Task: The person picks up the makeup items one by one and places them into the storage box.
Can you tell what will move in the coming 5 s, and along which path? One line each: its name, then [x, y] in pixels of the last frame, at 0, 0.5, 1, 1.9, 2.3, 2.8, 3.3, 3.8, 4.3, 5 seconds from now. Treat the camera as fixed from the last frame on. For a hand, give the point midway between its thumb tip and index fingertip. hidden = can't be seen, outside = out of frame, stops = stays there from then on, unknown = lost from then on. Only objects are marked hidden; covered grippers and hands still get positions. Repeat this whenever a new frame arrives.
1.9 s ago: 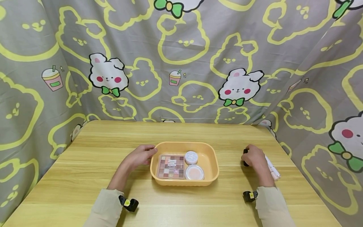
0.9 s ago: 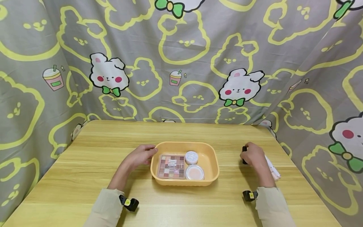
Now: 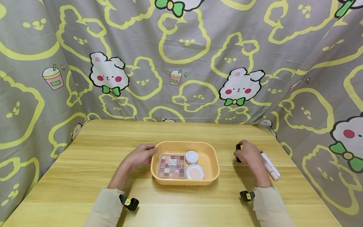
black lipstick tube: [238, 153] [234, 150] [229, 150] [219, 149] [214, 151] [210, 154] [207, 157] [206, 161] [206, 164] [204, 167]
right hand: [239, 149] [234, 146] [230, 144] [219, 144] [214, 146] [209, 149] [205, 153] [204, 156] [204, 158] [204, 162]

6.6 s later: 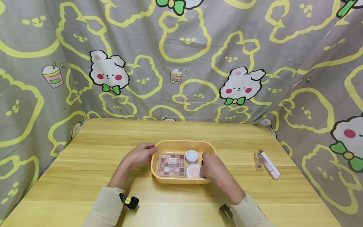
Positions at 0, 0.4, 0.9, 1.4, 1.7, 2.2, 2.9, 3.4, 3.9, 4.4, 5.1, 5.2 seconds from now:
right hand: [204, 168] [203, 166] [201, 168] [202, 170] [202, 170] [201, 170] [199, 160] [203, 149] [212, 143] [221, 140] [232, 138] [234, 138]

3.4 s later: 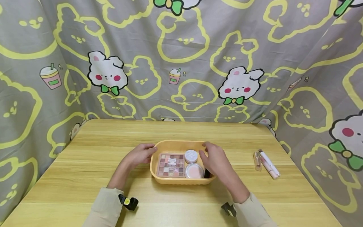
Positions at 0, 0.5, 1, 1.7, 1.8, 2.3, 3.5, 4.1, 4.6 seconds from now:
right hand: [202, 149] [211, 143] [220, 140] [231, 138] [233, 137] [240, 137] [255, 147] [257, 150] [257, 152]

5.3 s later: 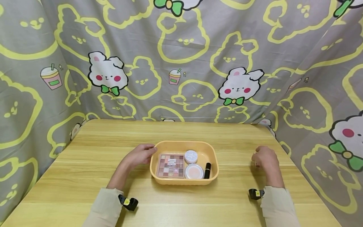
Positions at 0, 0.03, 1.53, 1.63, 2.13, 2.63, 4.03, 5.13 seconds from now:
clear nude lip gloss tube: [256, 162] [256, 162] [256, 161] [256, 161] [255, 160] [254, 160] [241, 151] [230, 148]
right hand: [258, 155] [258, 156] [258, 161] [257, 160] [257, 160] [257, 160] [243, 147] [231, 143]

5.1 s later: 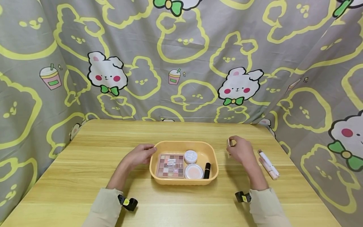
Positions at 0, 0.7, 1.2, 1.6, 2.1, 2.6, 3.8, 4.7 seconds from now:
clear nude lip gloss tube: [230, 148] [222, 146] [216, 147] [211, 148] [205, 150] [202, 153] [200, 157] [201, 160]
right hand: [231, 143] [223, 142] [217, 143] [211, 145] [205, 147] [201, 151] [200, 158] [200, 162]

